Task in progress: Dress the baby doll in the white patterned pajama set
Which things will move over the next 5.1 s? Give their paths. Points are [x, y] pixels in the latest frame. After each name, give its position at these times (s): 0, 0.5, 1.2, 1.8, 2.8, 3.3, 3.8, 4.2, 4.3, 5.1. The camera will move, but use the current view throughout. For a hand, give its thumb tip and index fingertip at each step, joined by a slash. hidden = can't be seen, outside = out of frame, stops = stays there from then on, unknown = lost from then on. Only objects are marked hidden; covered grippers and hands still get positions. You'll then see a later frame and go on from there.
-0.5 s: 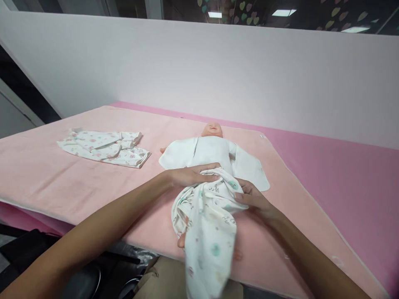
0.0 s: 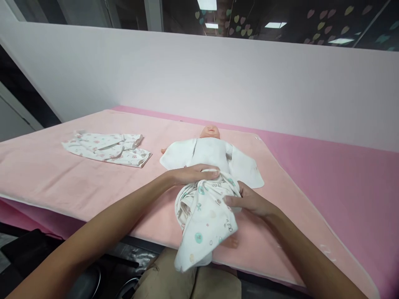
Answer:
white patterned pajama pants: [206, 212] [209, 212] [217, 205] [214, 205] [211, 202] [214, 235] [224, 244] [218, 240] [215, 228] [211, 210]
left hand: [220, 175]/[226, 177] [219, 176]/[223, 177] [209, 205]/[221, 194] [201, 214]/[211, 202] [213, 210]/[218, 201] [209, 218]/[218, 208] [221, 235]/[223, 215] [213, 220]/[217, 204] [212, 219]/[217, 203] [205, 211]/[204, 193]
right hand: [222, 201]/[210, 192] [229, 211]/[214, 204] [232, 187]/[219, 191] unknown

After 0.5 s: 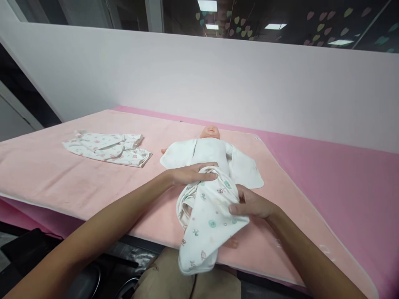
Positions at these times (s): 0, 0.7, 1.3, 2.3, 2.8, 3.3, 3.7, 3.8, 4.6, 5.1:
white patterned pajama pants: [209, 212] [217, 205] [214, 204] [211, 202] [214, 235] [224, 244] [218, 239] [215, 228] [211, 210] [209, 205]
left hand: [219, 176]/[223, 177] [208, 205]/[221, 194] [201, 213]/[211, 202] [213, 210]/[218, 201] [209, 218]/[218, 208] [221, 235]/[223, 215] [212, 220]/[216, 204] [212, 219]/[217, 203] [205, 210]/[203, 193] [195, 175]/[189, 180]
right hand: [229, 211]/[214, 204] [232, 187]/[219, 191] unknown

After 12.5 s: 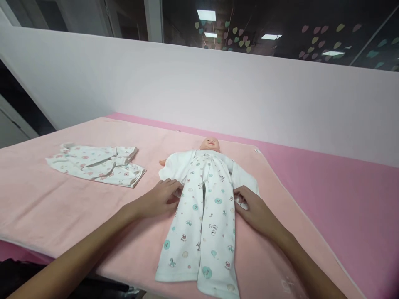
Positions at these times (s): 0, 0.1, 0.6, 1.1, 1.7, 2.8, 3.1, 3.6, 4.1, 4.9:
white patterned pajama pants: [203, 214] [203, 218] [203, 212] [201, 228] [204, 215] [203, 214] [203, 217] [201, 221] stops
left hand: [183, 200]/[182, 198] [173, 207]/[176, 205] [154, 274]/[159, 272] [146, 290]/[154, 282] [190, 225]/[193, 220] [201, 217]/[200, 213] [194, 219]/[198, 210] [167, 182]/[157, 186] [170, 164]/[169, 169] [184, 189]/[188, 191]
right hand: [237, 198]/[234, 198] [244, 205]/[242, 202] [195, 277]/[190, 280] outside/[209, 292] [217, 231]/[215, 233] [209, 216]/[211, 215] [210, 218]/[211, 217] [246, 191]/[252, 191] [254, 177]/[250, 179] [215, 194]/[217, 199]

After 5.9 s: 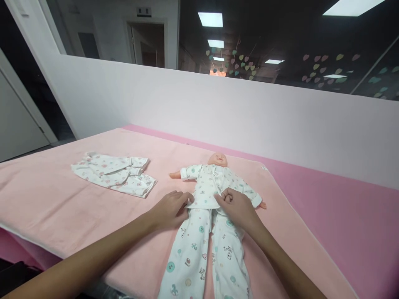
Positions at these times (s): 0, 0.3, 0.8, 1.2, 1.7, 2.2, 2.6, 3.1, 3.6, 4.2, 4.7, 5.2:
left hand: [183, 210]/[189, 206] [207, 188]/[205, 186] [221, 184]/[215, 179] [220, 176]/[210, 174] [224, 165]/[216, 170] [220, 188]/[216, 186] [223, 185]/[217, 188] [221, 185]/[218, 189] [224, 188]/[219, 190] [225, 186]/[218, 188] stops
right hand: [217, 194]/[226, 202] [218, 206]/[226, 201] [230, 203]/[233, 207] [221, 198]/[228, 200] [226, 193]/[233, 200] [227, 197]/[236, 199] [227, 186]/[228, 188] [224, 188]/[225, 189] [223, 189]/[224, 188] [225, 185]/[224, 190] [225, 187]/[227, 195] [224, 185]/[225, 191]

